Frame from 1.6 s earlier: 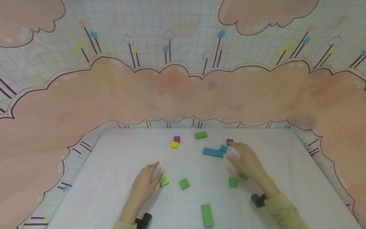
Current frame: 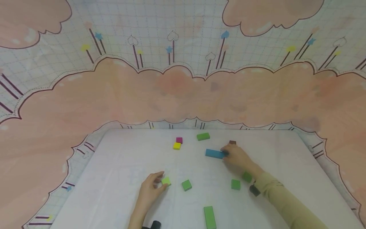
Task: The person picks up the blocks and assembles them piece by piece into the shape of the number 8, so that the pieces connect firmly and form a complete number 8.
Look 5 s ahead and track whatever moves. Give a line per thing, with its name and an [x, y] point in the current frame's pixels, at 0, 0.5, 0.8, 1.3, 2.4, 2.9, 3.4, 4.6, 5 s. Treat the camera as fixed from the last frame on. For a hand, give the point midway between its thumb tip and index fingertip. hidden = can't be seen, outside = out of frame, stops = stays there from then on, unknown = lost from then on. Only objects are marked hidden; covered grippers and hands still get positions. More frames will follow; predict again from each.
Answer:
long blue block: [216, 154] [216, 153] [215, 154] [215, 154] [213, 155] [211, 156] [208, 157] [202, 160] [202, 161]
light green cube: [166, 182] [166, 182] [166, 182] [166, 181] [169, 176] [175, 172] [179, 169] [188, 168] [189, 169]
left hand: [162, 178] [162, 181] [162, 182] [161, 183] [165, 177] [170, 173] [174, 170] [183, 168] [184, 168]
right hand: [219, 154] [217, 155] [217, 155] [217, 155] [214, 156] [212, 157] [210, 159] [204, 161] [203, 162]

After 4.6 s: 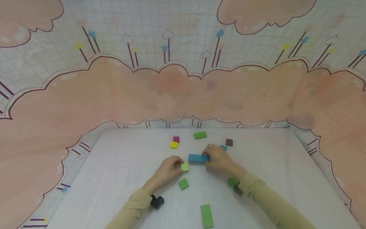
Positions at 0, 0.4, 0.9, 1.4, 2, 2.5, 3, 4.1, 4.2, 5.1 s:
right hand: [201, 160] [200, 160] [199, 162] [199, 162] [201, 160] [207, 159] [222, 159] [240, 170] [240, 171] [241, 175]

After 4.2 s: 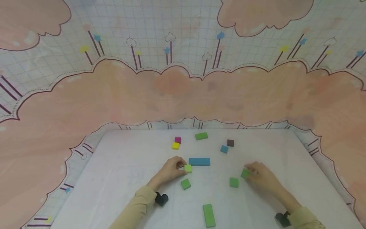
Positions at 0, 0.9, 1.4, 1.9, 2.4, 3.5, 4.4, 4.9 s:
green cube: [245, 174] [246, 174] [246, 173] [244, 170] [237, 167] [223, 164] [215, 165] [213, 167]
right hand: [241, 171] [243, 175] [243, 174] [241, 169] [235, 165] [220, 163] [213, 164] [211, 166]

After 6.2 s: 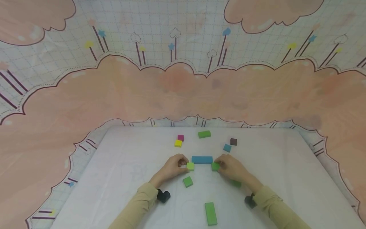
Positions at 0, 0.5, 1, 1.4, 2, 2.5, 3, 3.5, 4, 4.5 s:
left hand: [185, 166] [184, 166] [182, 166] [181, 168] [180, 173] [180, 179] [182, 182] stops

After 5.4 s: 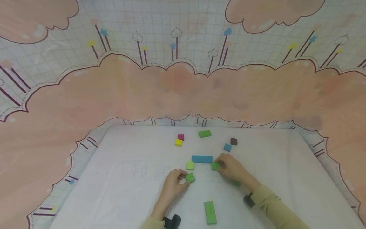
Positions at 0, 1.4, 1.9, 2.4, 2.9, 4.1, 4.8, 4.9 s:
right hand: [213, 165] [213, 166] [213, 165] [216, 165] [219, 165] [232, 178] stops

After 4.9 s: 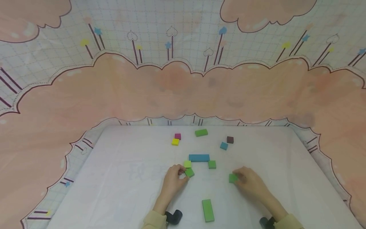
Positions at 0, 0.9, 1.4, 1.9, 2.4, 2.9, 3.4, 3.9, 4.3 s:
green cube: [233, 178] [233, 178] [233, 179] [230, 177] [227, 177] [223, 176] [219, 175] [215, 174] [213, 173]
right hand: [231, 177] [232, 178] [231, 178] [229, 176] [227, 175] [223, 174] [218, 175] [214, 173] [212, 172]

